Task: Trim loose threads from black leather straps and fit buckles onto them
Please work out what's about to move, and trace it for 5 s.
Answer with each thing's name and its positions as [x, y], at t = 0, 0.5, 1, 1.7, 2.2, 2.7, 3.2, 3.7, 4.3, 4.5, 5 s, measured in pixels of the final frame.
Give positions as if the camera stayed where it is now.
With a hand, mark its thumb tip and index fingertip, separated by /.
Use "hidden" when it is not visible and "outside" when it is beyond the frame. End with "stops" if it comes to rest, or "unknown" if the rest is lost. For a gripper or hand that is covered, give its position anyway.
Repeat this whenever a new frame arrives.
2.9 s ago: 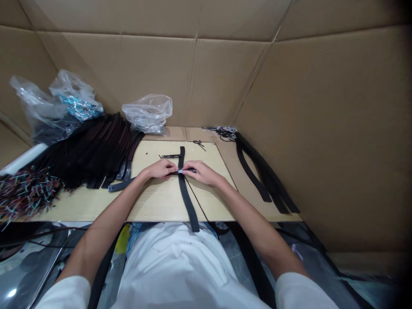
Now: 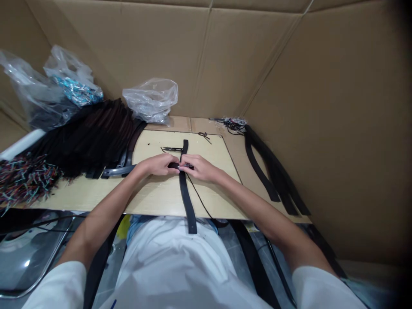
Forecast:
black strap with brown middle: [147, 168] [147, 168] [148, 168] [164, 172] [156, 165] [157, 158] [154, 158] [153, 160] [152, 160] stops
thread snips: [185, 166] [185, 166] [188, 164] [189, 170] [196, 162] [190, 160] [195, 153] [187, 156] [190, 157] [189, 158] [188, 160]
left hand: [179, 173]/[176, 172] [182, 171]/[178, 171] [183, 169]/[178, 170] [191, 179]/[185, 177] [185, 167]/[178, 168] [178, 160]/[173, 159] [175, 158]/[172, 154] [179, 162]/[176, 157] [180, 162]/[176, 158] [179, 162]/[176, 159] [179, 166]/[176, 163]
right hand: [180, 167]/[183, 170] [185, 156]/[188, 162] [183, 161]/[186, 161] [181, 156]/[184, 163] [190, 164]/[189, 163] [188, 163]/[191, 162] [195, 155]/[192, 156] [188, 157]/[186, 159] [190, 159]/[191, 160] [189, 160]/[190, 161] [188, 161]/[189, 163]

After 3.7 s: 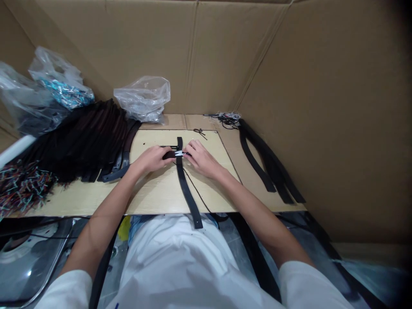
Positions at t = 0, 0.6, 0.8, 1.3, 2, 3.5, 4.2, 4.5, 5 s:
black strap with brown middle: [149, 160] [148, 160] [148, 160] [147, 162] [146, 162] [151, 157] [148, 122] [154, 115] [169, 113]
thread snips: [183, 154] [186, 154] [185, 155] [184, 158] [183, 158] [190, 153] [190, 153] [186, 152] [182, 138]
left hand: [175, 160]/[172, 155] [176, 160]/[172, 157] [175, 160]/[172, 157] [176, 164]/[173, 162] [176, 164]/[170, 165] [177, 160]/[171, 153] [170, 135]/[131, 110] [178, 137]/[175, 140] [175, 126]/[181, 134]
right hand: [184, 155]/[182, 156] [186, 156]/[187, 157] [185, 157]/[186, 158] [184, 158]/[185, 160] [185, 159]/[184, 160] [186, 155]/[193, 154] [183, 150]/[187, 155] [179, 150]/[183, 155] [174, 136]/[173, 147]

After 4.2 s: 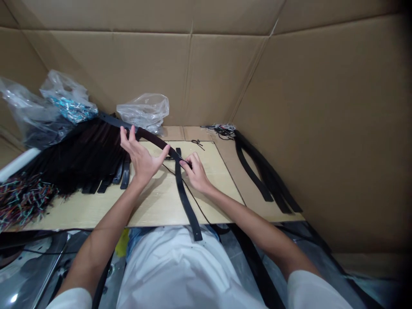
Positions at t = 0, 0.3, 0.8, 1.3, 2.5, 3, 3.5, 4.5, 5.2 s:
black strap with brown middle: [148, 136] [154, 129] [168, 126] [175, 124] [179, 121] [178, 120] [143, 112] [117, 157] [133, 145]
thread snips: [189, 164] [184, 163] [181, 150] [183, 150] [190, 149] [187, 151] [190, 152] [182, 154] [175, 159]
left hand: [169, 147]/[133, 125] [176, 149]/[174, 151] [174, 138]/[179, 145] [180, 134]/[182, 141] [183, 138]/[182, 145] [181, 137]/[183, 144] [146, 132]/[147, 137] [111, 173]/[110, 170] [133, 152]/[135, 151]
right hand: [182, 160]/[186, 165] [178, 161]/[181, 166] [173, 148]/[172, 158] [177, 149]/[173, 156] [180, 148]/[181, 154] [177, 152]/[177, 155] [185, 147]/[183, 154] [178, 153]/[179, 157] [171, 160]/[173, 164]

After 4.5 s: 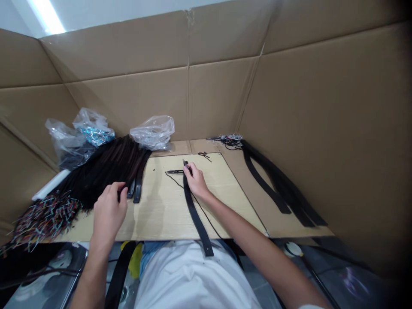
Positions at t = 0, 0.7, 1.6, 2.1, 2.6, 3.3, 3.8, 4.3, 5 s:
black strap with brown middle: [131, 173] [143, 162] [138, 166] [145, 168] [139, 168] [143, 166] [143, 166] [141, 172] [141, 172]
thread snips: [188, 167] [181, 173] [180, 174] [179, 174] [179, 175] [181, 174] [191, 169] [202, 168] [203, 171]
black slotted buckle piece: [176, 172] [176, 172] [176, 172] [176, 172] [176, 172] [176, 172] [176, 172] [179, 171] [168, 168]
clear plastic bag of parts: [153, 133] [154, 133] [174, 133] stops
left hand: [125, 188]/[125, 185] [144, 168]/[146, 167] [137, 177]/[137, 178] [141, 177]/[144, 174] [140, 179]/[139, 176] [143, 177]/[141, 174] [143, 178]/[142, 176] [177, 168]/[175, 171] [167, 170]/[167, 168]
right hand: [184, 167]/[185, 171] [178, 174]/[180, 177] [178, 175]/[180, 177] [177, 176]/[179, 178] [177, 177]/[178, 179] [178, 176]/[180, 178] [190, 170]/[191, 168] [203, 167]/[206, 165] [178, 183]/[186, 184]

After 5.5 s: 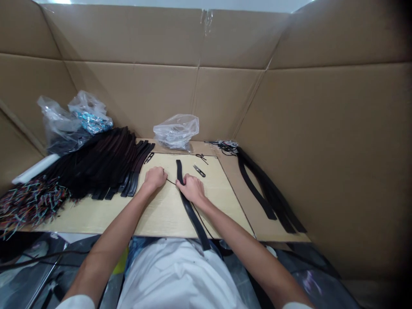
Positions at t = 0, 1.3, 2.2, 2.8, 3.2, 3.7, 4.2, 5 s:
black leather strap: [187, 205] [199, 164] [206, 143] [184, 149] [187, 150] [185, 150] [185, 149] [178, 157]
thin black cord: [200, 215] [186, 212] [184, 212] [183, 212] [185, 212] [184, 212] [183, 211] [185, 209]
left hand: [163, 173]/[162, 175] [186, 168]/[184, 171] [186, 165]/[181, 167] [188, 166]/[182, 169] [189, 168]/[183, 171] [187, 166]/[181, 169] [189, 168]/[181, 171] [183, 172]/[183, 164]
right hand: [178, 181]/[183, 184] [196, 151]/[205, 148] [195, 156]/[195, 155] [184, 160]/[184, 159] [186, 159]/[187, 158] [184, 161]/[185, 159] [183, 162]/[184, 160] [183, 166]/[183, 166]

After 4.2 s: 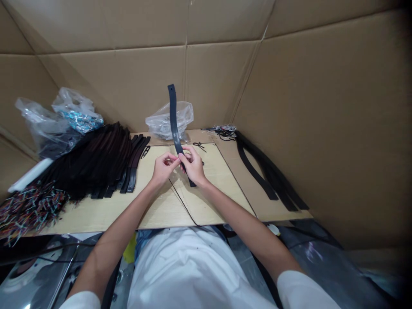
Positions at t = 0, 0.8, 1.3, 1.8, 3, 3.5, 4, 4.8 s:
black leather strap: [176, 139] [169, 147] [165, 147] [153, 135] [179, 142] [183, 144] [178, 135] [182, 140]
left hand: [185, 159]/[177, 162] [178, 163]/[179, 155] [178, 159]/[174, 157] [180, 159]/[174, 156] [183, 159]/[179, 157] [186, 160]/[174, 170] [181, 158]/[174, 164] [181, 163]/[168, 170]
right hand: [178, 153]/[180, 151] [178, 157]/[178, 157] [178, 154]/[178, 157] [178, 154]/[176, 155] [180, 151]/[179, 161] [182, 150]/[183, 156] stops

